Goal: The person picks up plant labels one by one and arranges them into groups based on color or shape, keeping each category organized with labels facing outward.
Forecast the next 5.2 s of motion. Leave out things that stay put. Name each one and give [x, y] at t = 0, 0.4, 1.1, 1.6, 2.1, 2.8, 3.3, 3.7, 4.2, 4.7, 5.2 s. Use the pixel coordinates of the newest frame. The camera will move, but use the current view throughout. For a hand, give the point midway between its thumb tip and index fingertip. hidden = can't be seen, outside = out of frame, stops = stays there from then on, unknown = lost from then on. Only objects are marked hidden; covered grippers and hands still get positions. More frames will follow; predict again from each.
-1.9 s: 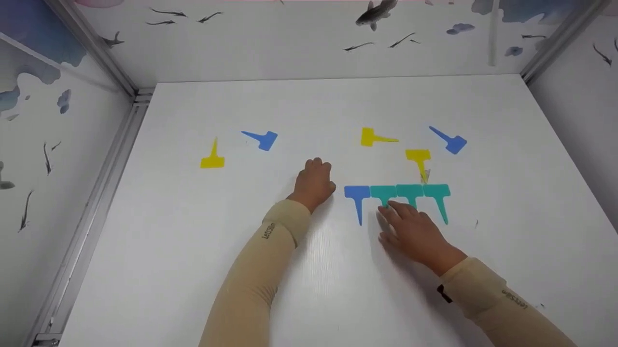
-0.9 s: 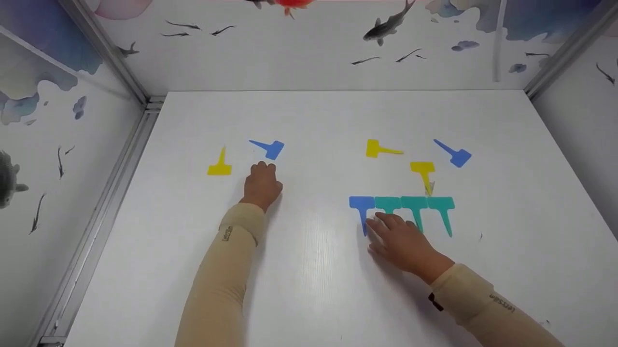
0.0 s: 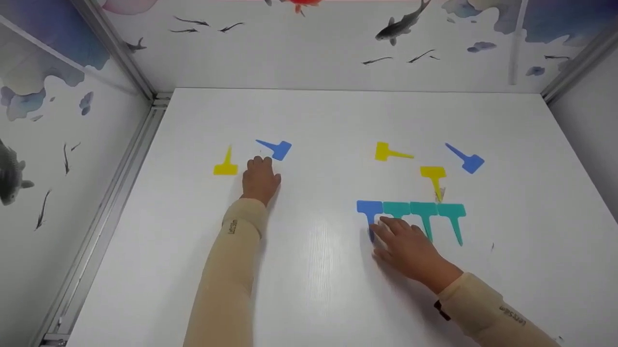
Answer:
blue T-shaped plant label: [277, 148] [277, 148] [278, 147] [279, 146] [278, 149] [274, 157] [271, 159] [273, 159] [269, 165] [276, 168] [292, 182]
left hand: [280, 168] [280, 161] [287, 152] [290, 152] [290, 153] [289, 159] [287, 158] [288, 158] [287, 161] [296, 168] [312, 186]

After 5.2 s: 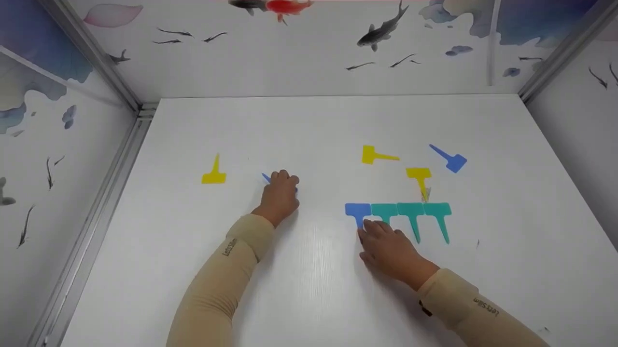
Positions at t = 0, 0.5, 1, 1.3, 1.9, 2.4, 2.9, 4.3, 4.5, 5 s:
blue T-shaped plant label: [280, 188] [288, 200] [292, 207] [292, 209] [293, 213] [294, 213] [293, 213] [311, 219] stops
left hand: [300, 191] [306, 205] [311, 213] [310, 212] [293, 209] [296, 209] [293, 211] [311, 223] [312, 222] [319, 219]

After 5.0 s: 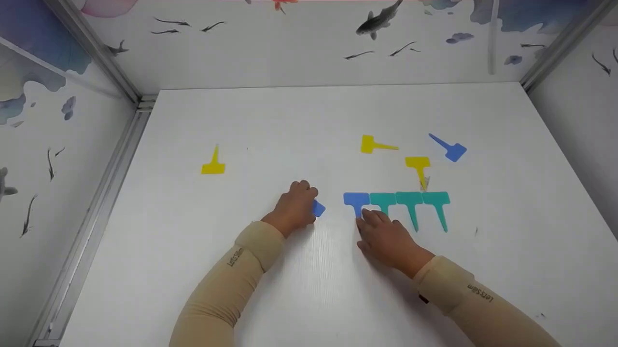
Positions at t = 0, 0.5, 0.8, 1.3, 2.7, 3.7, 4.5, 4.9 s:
blue T-shaped plant label: [310, 209] [309, 210] [307, 210] [310, 208] [325, 203] [329, 203] stops
left hand: [318, 208] [318, 210] [317, 209] [324, 203] [338, 196] [341, 197] stops

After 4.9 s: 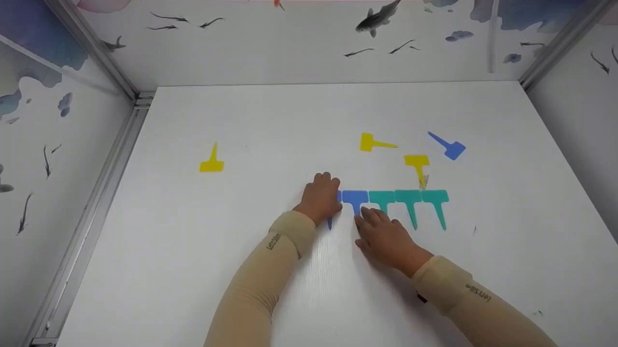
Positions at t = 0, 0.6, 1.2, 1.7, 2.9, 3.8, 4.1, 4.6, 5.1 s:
left hand: [342, 196] [331, 193] [327, 200] [328, 218] [337, 226] stops
right hand: [360, 229] [359, 230] [360, 229] [362, 225] [392, 206] [427, 182] [431, 174] [436, 162] [448, 161]

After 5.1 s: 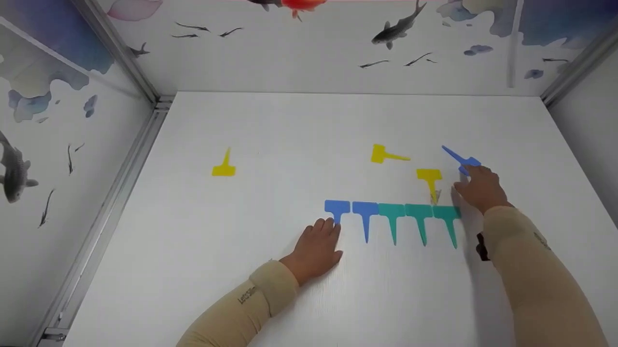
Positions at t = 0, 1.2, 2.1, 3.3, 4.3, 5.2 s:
blue T-shaped plant label: [464, 163] [464, 163] [464, 161] [461, 162] [458, 174] [457, 175]
right hand: [461, 176] [475, 177] [470, 169] [462, 171] [465, 180] [466, 178]

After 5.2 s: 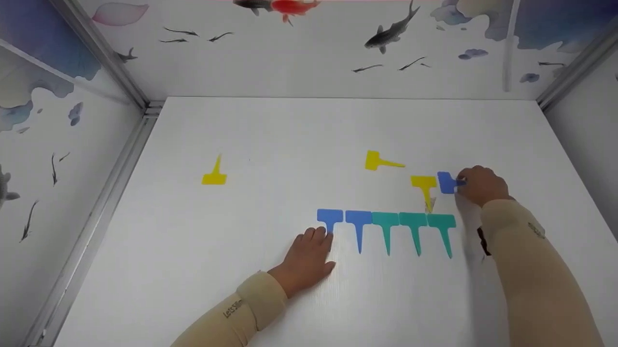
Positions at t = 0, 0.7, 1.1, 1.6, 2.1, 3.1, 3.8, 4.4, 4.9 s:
blue T-shaped plant label: [452, 182] [452, 183] [453, 183] [453, 185] [455, 187] [459, 190] [448, 187] [425, 188] [398, 194]
right hand: [461, 185] [464, 191] [466, 193] [461, 194] [465, 197] [468, 201] [455, 199] [434, 201] [408, 205]

